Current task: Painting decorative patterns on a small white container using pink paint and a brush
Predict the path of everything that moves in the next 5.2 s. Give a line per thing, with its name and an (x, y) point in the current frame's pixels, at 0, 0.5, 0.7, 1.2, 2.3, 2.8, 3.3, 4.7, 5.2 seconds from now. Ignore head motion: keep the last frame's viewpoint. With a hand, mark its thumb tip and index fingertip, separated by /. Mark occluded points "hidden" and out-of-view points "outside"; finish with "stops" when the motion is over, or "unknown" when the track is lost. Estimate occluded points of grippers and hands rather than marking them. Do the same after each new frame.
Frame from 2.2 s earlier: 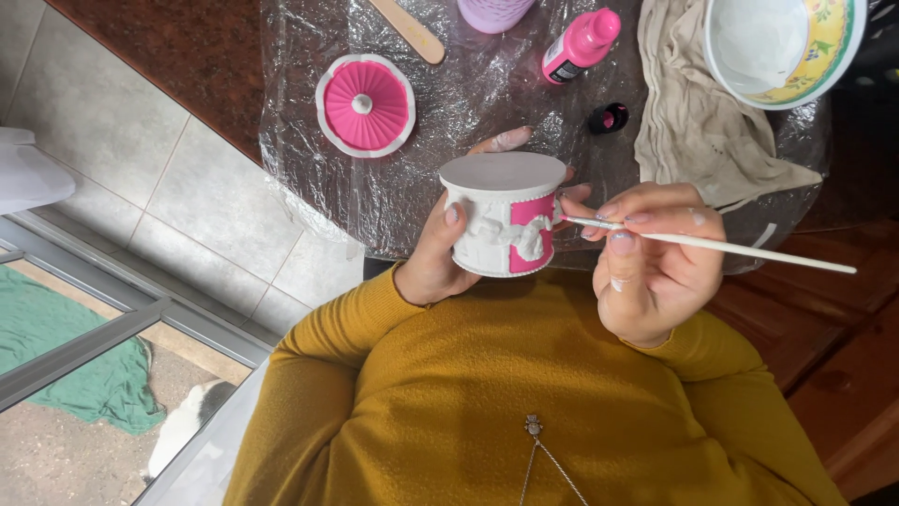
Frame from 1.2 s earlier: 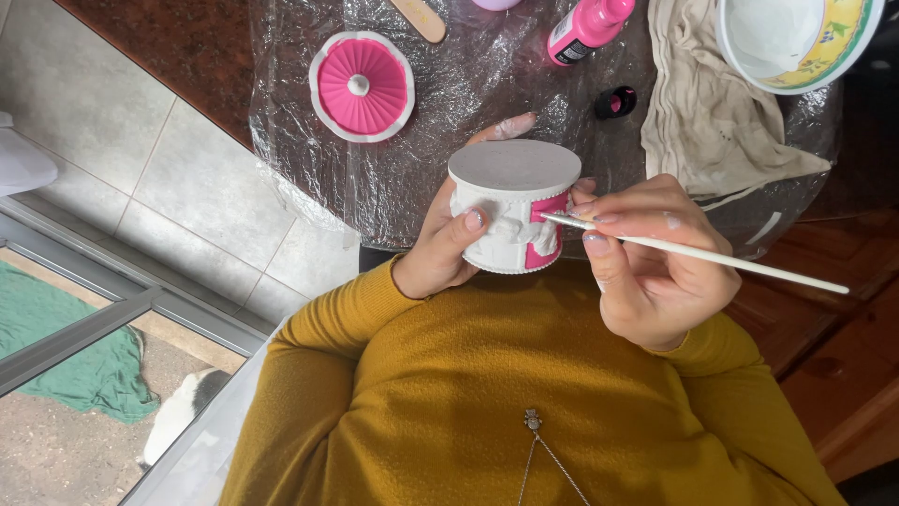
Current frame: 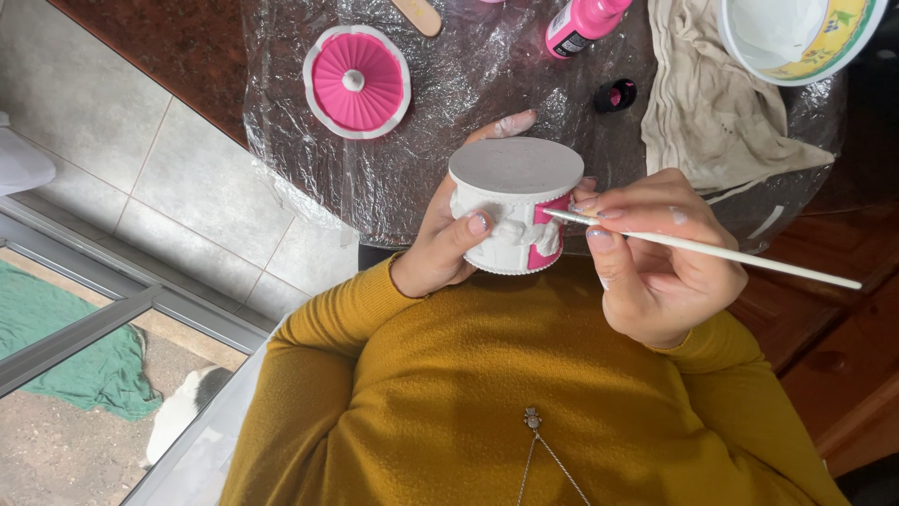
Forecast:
white-handled paintbrush: (701, 247) (705, 245) (706, 245) (701, 248) (710, 251) (723, 248) (648, 283) (755, 260) (707, 283)
left hand: (489, 224)/(528, 117) (489, 224)/(529, 117) (489, 224)/(529, 117) (487, 219)/(532, 118) (485, 225)/(533, 118) (484, 218)/(532, 120) (464, 188)/(531, 116) (469, 188)/(552, 136) (473, 178)/(552, 149)
right hand: (601, 224)/(611, 218) (606, 218)/(615, 215) (603, 218)/(613, 216) (598, 223)/(610, 220) (605, 227)/(617, 225) (617, 222)/(636, 218) (587, 238)/(614, 232) (656, 249)/(657, 236) (607, 246)/(585, 239)

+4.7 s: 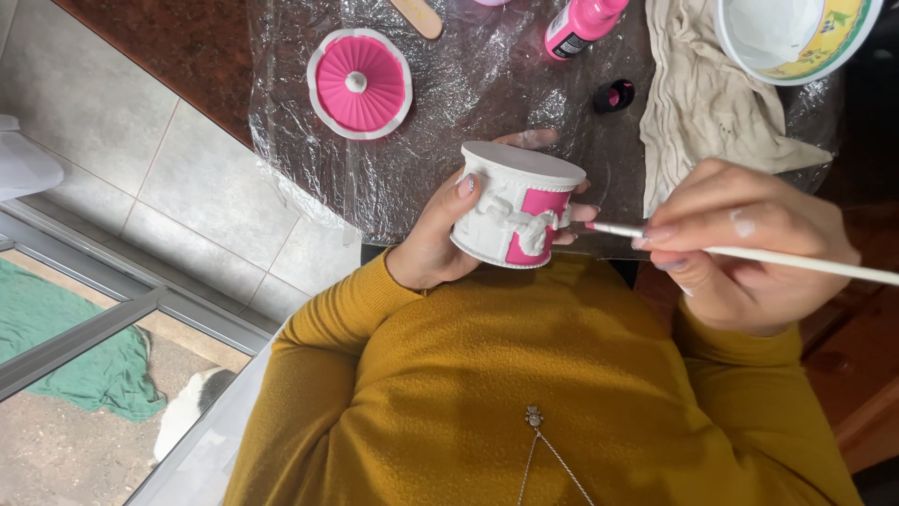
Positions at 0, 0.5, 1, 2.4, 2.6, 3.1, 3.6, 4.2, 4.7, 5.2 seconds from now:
white and pink embossed container: (517, 205) (507, 209) (509, 209) (504, 217) (503, 217) (518, 212) (510, 200) (500, 198) (507, 200) (504, 258)
white-handled paintbrush: (751, 254) (686, 281) (666, 272) (752, 257) (818, 223) outside outside outside outside (552, 172)
left hand: (473, 186)/(553, 137) (476, 177)/(554, 149) (479, 186)/(552, 152) (459, 194)/(553, 150) (435, 186)/(560, 152) (472, 271)/(547, 123) (448, 251)/(540, 126) (437, 241)/(538, 130) (451, 249)/(544, 129) (435, 311)/(559, 171)
right hand: (656, 244)/(657, 232) (607, 240)/(586, 235) (592, 229)/(571, 226) (700, 254)/(707, 232) (808, 209)/(797, 203) (750, 190)/(741, 188) (825, 154)/(815, 141) (877, 178)/outside (846, 141)/(879, 130) (573, 186)/(568, 183)

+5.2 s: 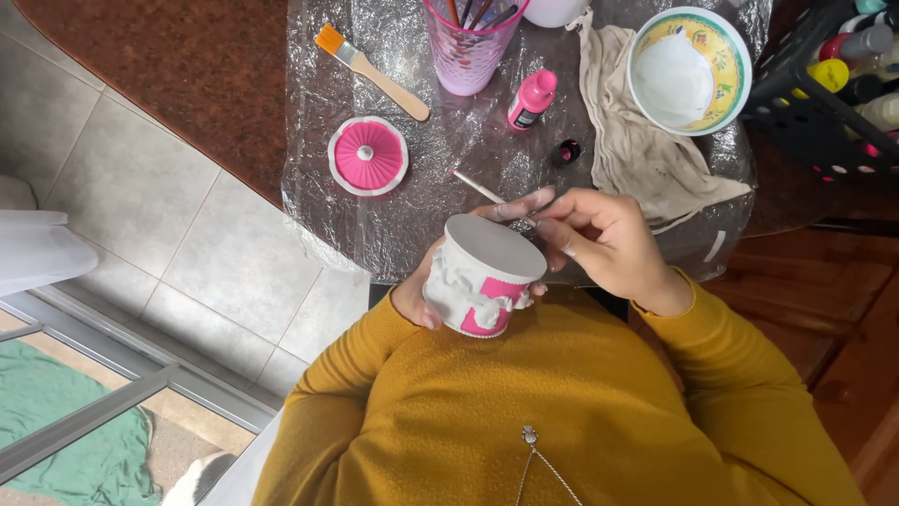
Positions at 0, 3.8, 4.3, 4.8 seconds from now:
white and pink embossed container: (483, 275) (490, 256) (493, 259) (499, 254)
left hand: (431, 318)/(520, 209) (444, 298)/(525, 190) (439, 311)/(529, 189) (452, 290)/(529, 186)

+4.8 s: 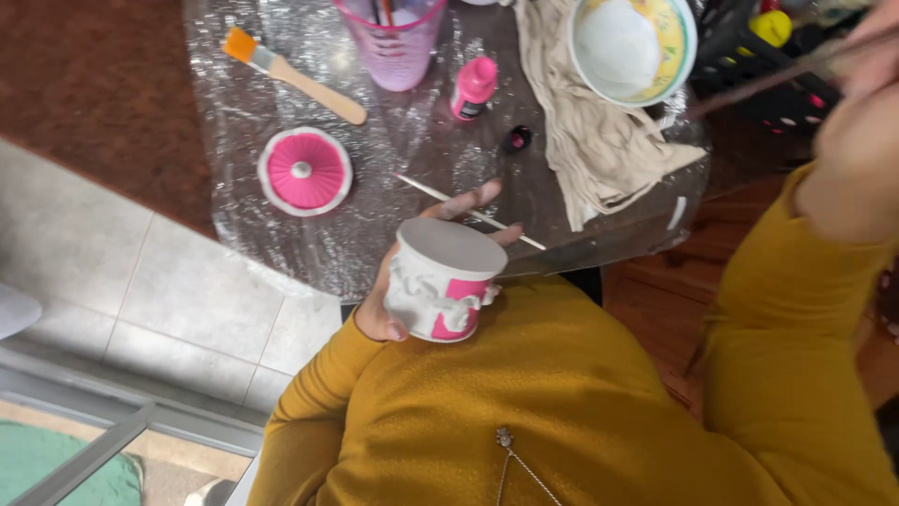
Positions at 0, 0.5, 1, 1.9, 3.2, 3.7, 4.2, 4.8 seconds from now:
white and pink embossed container: (442, 278) (453, 271) (454, 270) (448, 273) (443, 283) (427, 290) (427, 272) (429, 261)
brown-handled fine paintbrush: (794, 70) (726, 130) (701, 137) (741, 156) (511, 59) (595, 158) (663, 238) (445, 157)
left hand: (396, 326)/(465, 201) (412, 314)/(474, 194) (412, 316)/(468, 198) (403, 320)/(463, 197) (401, 335)/(459, 215) (393, 341)/(440, 227) (370, 310)/(468, 202) (360, 274)/(476, 206)
right hand: (894, 30)/(853, 66) (798, 99)/(778, 113) (740, 116)/(736, 127) (795, 144)/(712, 154) (529, 32)/(522, 43) unknown

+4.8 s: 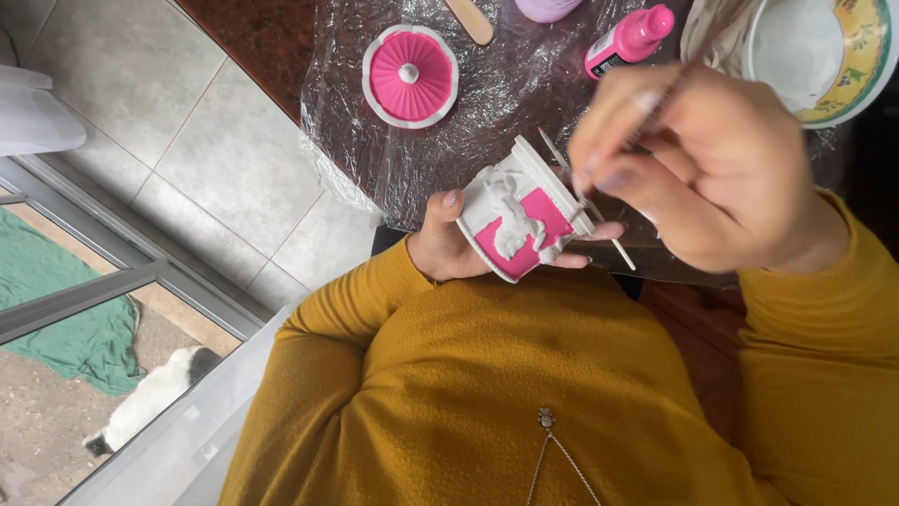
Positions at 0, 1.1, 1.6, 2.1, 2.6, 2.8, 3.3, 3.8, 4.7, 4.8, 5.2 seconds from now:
brown-handled fine paintbrush: (669, 93) (630, 92) (631, 93) (630, 93) (623, 91) (620, 90) (618, 88) (631, 91) stops
left hand: (457, 202)/(580, 170) (457, 191)/(571, 165) (459, 189)/(551, 155) (461, 190)/(553, 156) (460, 188)/(551, 155) (460, 188)/(550, 155) (461, 189)/(549, 157) (460, 192)/(560, 160) (460, 191)/(548, 157) (460, 192)/(548, 157) (459, 193)/(561, 161)
right hand: (605, 171)/(599, 166) (565, 164)/(562, 161) (564, 166)/(558, 160) (556, 168)/(554, 168) (555, 162)/(551, 157) (553, 159)/(551, 156) (552, 157)/(550, 155) (565, 157)/(563, 151) stops

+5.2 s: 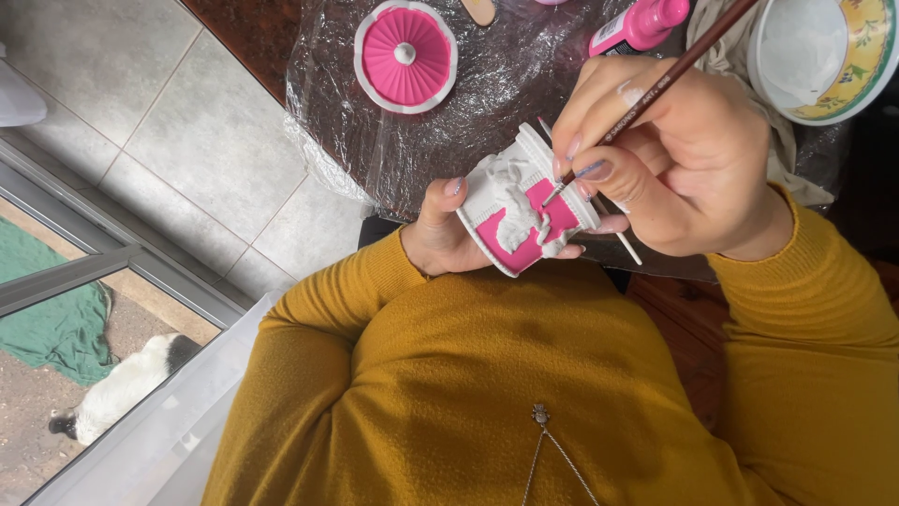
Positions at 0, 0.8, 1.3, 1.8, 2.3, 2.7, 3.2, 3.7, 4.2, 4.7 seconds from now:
brown-handled fine paintbrush: (660, 87) (676, 93) (695, 102) (696, 101) (700, 102) (702, 101) (705, 104) (706, 104) (658, 99) (639, 102)
left hand: (462, 186)/(566, 156) (461, 181)/(553, 153) (460, 181)/(557, 151) (460, 182)/(556, 154) (461, 183)/(559, 156) (461, 183)/(560, 158) (462, 185)/(562, 159) (462, 186)/(556, 157) (468, 193)/(582, 164) (468, 196)/(580, 169)
right hand: (585, 158)/(578, 150) (594, 161)/(590, 148) (594, 167)/(592, 156) (585, 172)/(587, 166) (585, 178)/(584, 170) (585, 178)/(584, 172) (585, 182)/(584, 168) (589, 176)/(591, 166) (574, 182)/(569, 174) (562, 189)/(557, 186)

